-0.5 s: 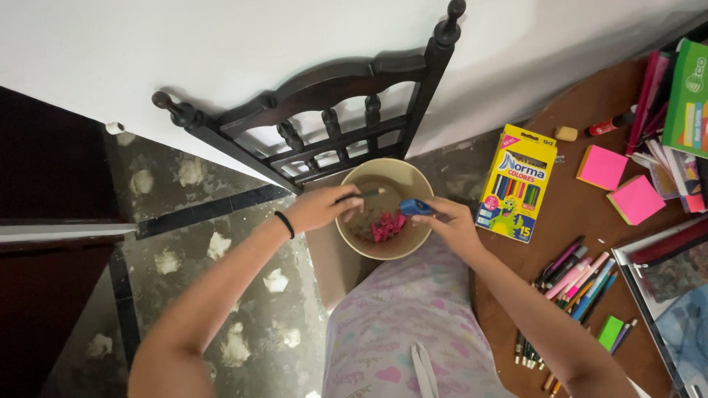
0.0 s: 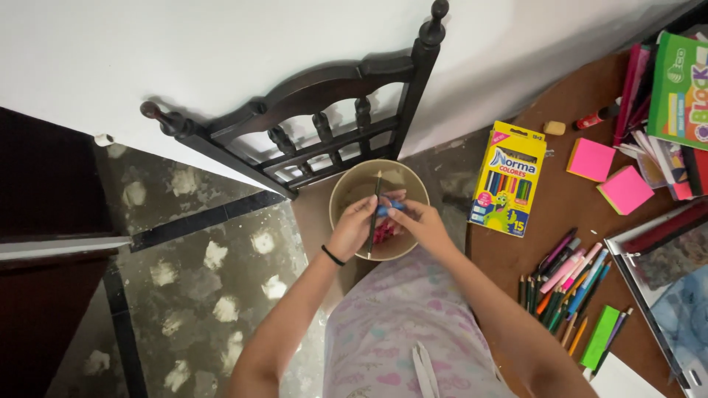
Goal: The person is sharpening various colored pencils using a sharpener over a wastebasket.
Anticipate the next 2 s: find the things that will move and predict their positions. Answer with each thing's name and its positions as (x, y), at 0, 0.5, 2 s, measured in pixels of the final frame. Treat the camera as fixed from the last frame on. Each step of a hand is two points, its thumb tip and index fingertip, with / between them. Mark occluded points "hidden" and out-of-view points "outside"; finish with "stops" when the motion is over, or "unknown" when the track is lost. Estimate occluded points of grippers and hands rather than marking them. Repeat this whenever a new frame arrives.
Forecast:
blue pencil sharpener: (388, 208) (372, 188) (379, 210)
dark green colored pencil: (374, 213) (388, 220) (407, 230)
left hand: (371, 197)/(387, 206) (360, 189)/(370, 177) (374, 187)/(386, 190)
right hand: (392, 214)/(390, 214) (390, 234)/(389, 228) (420, 251)/(424, 236)

